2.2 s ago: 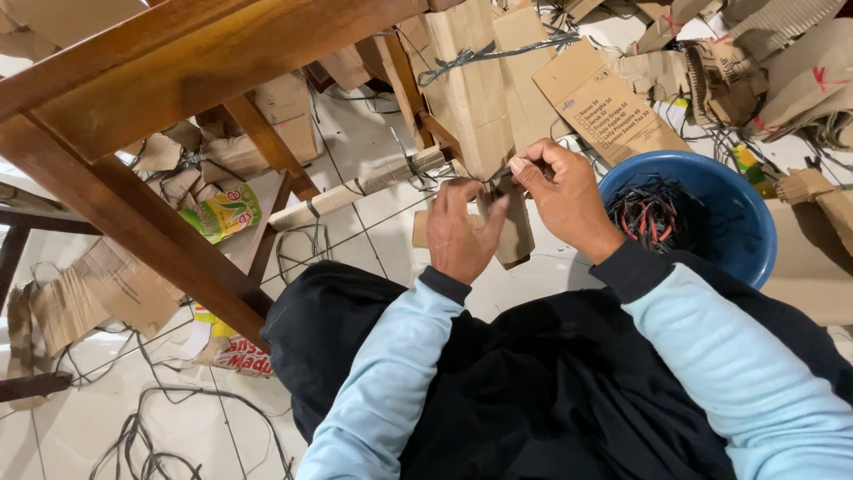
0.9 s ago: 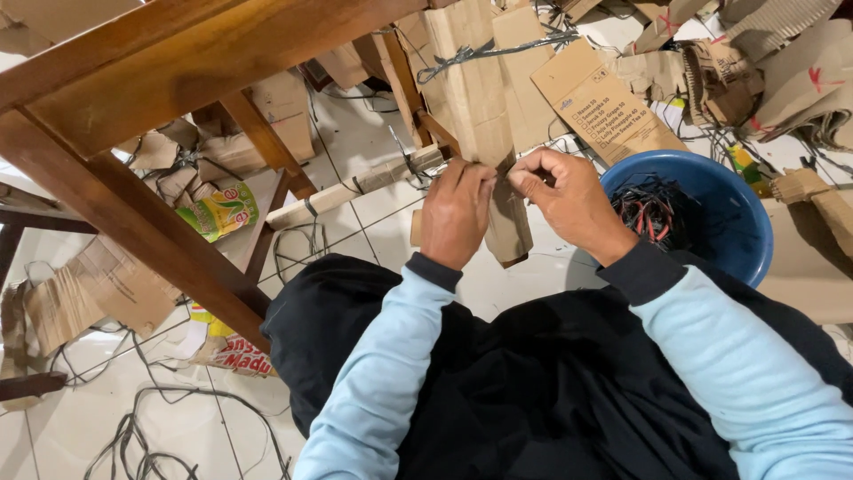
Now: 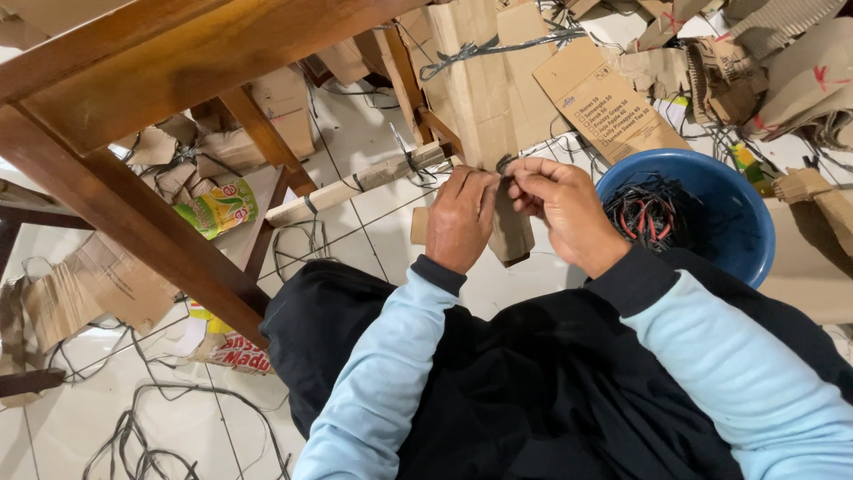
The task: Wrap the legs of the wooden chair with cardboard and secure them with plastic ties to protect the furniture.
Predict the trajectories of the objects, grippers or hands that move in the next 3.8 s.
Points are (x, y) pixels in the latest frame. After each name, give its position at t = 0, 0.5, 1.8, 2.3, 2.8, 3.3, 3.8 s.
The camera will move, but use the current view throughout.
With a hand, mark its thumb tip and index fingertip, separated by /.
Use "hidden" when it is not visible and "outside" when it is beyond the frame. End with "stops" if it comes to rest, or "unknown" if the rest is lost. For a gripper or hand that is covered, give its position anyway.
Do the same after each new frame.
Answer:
right hand: (517, 174)/(506, 173) (520, 157)/(515, 163) (515, 176)/(509, 173) (505, 164)/(503, 171) (490, 163)/(500, 176) (521, 171)/(516, 182) (527, 166)/(522, 165)

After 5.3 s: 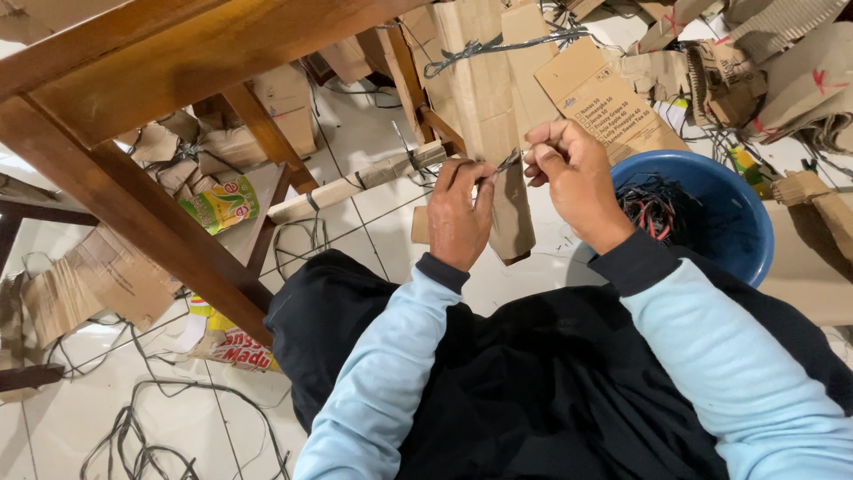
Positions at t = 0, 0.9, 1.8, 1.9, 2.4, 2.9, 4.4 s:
black plastic tie: (507, 161) (501, 165) (492, 173) (493, 172) (489, 179) (485, 182) (496, 139)
left hand: (491, 173)/(491, 171) (490, 174)/(490, 172) (486, 183)/(478, 185) (483, 182)/(477, 185) (469, 182)/(466, 191) (467, 181)/(467, 186) (518, 204)/(484, 187)
right hand: (537, 150)/(532, 142) (514, 150)/(523, 155) (521, 151)/(525, 155) (519, 152)/(525, 155) (520, 166)/(523, 166) (497, 188)/(506, 176) (502, 234)/(514, 192)

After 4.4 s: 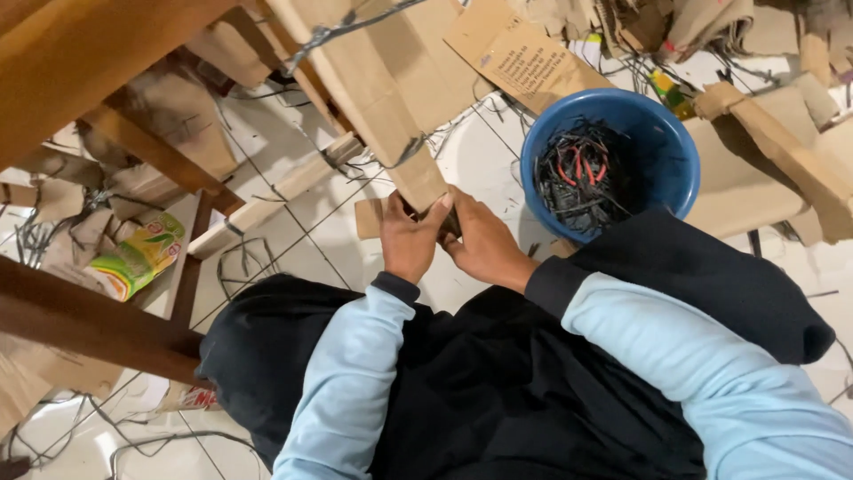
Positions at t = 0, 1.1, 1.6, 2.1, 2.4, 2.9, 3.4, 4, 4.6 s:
black plastic tie: hidden hidden (618, 139) (703, 54) (647, 74) (620, 19) (486, 154) (457, 205) (455, 210)
left hand: (449, 200)/(414, 188) (455, 185)/(418, 167) (456, 177)/(424, 159) (450, 177)/(390, 159) (511, 179)/(483, 138) (507, 184)/(512, 189) (471, 180)/(480, 190) (445, 189)/(444, 193) (427, 230)/(426, 240)
right hand: (438, 238)/(442, 190) (569, 193)/(566, 193) (612, 128)/(609, 127) (730, 13)/(729, 21) (660, 41)/(660, 51) (638, 67)/(633, 74) (517, 146)/(486, 119) (463, 207)/(473, 214) (491, 183)/(497, 197)

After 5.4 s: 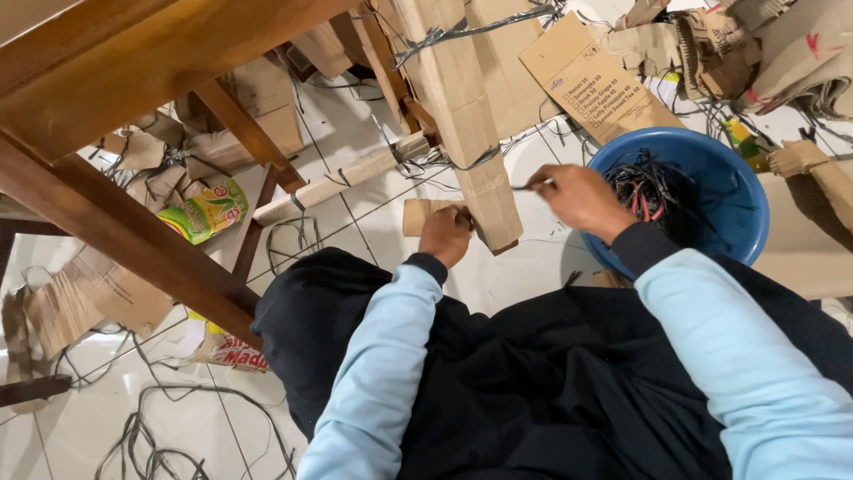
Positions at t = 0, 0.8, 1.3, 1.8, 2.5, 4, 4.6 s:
black plastic tie: (514, 189) (517, 182) (508, 213) (506, 214) (510, 219) (502, 217) (510, 213)
left hand: (465, 214)/(468, 218) (432, 199)/(435, 205) (491, 216)/(494, 222) (495, 222)/(501, 210) (506, 224)/(507, 222) (484, 218)/(496, 219) (495, 228)/(503, 223)
right hand: (539, 190)/(531, 189) (543, 180)/(539, 188) (527, 222)/(529, 230) (510, 245)/(511, 247) (529, 212)/(527, 209) (508, 231)/(513, 242) (527, 220)/(512, 213)

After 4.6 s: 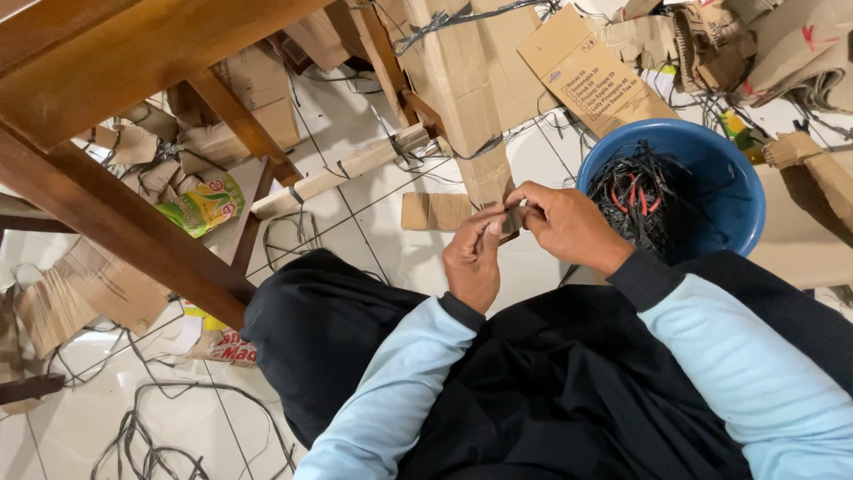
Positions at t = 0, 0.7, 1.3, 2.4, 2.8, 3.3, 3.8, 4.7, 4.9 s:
black plastic tie: (509, 207) (502, 215) (497, 217) (500, 217) (496, 214) (500, 216) (496, 214) (486, 218) (489, 217)
left hand: (495, 223)/(503, 217) (513, 234)/(518, 229) (517, 238)/(522, 234) (520, 239)/(523, 237) (519, 240)/(522, 237) (520, 239)/(522, 235) (518, 236)/(522, 234) (473, 203)/(479, 219) (459, 203)/(473, 220)
right hand: (526, 214)/(511, 207) (524, 212)/(509, 212) (506, 217)/(509, 212) (522, 216)/(511, 211) (511, 216)/(511, 211) (517, 216)/(511, 211) (509, 211)/(510, 208) (486, 227)/(490, 238) (509, 203)/(511, 217)

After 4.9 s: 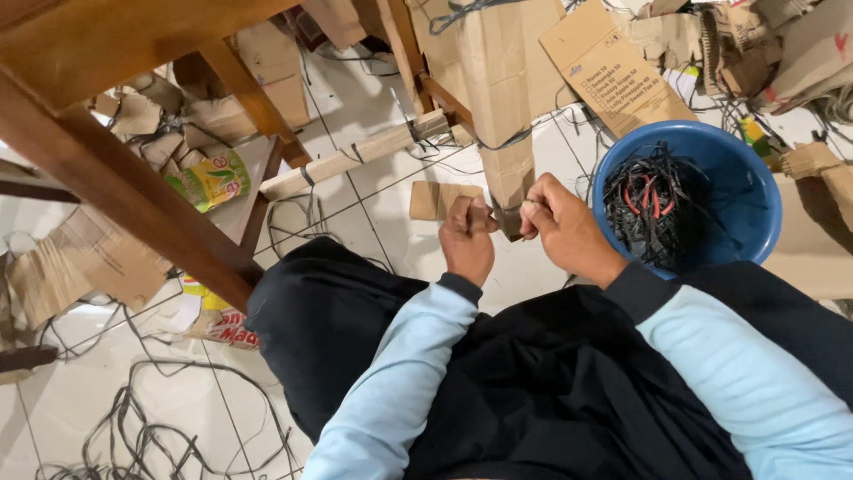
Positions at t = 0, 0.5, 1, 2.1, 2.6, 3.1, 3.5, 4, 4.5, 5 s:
black plastic tie: (505, 212) (504, 207) (513, 201) (507, 193) (520, 197) stops
left hand: (475, 196)/(488, 213) (484, 202)/(490, 216) (496, 225)/(501, 221) (506, 210)/(503, 213) (470, 189)/(472, 198) (496, 202)/(497, 208) (502, 207)/(508, 217) (501, 209)/(505, 215) (508, 205)/(502, 214) (504, 208)/(503, 204)
right hand: (528, 199)/(529, 214) (521, 215)/(527, 219) (498, 229)/(522, 249) (513, 202)/(525, 217) (566, 183)/(564, 163) (540, 193)/(542, 190) (530, 212)/(532, 224) (545, 209)/(530, 208) (550, 204)/(537, 204) (548, 204)/(536, 204)

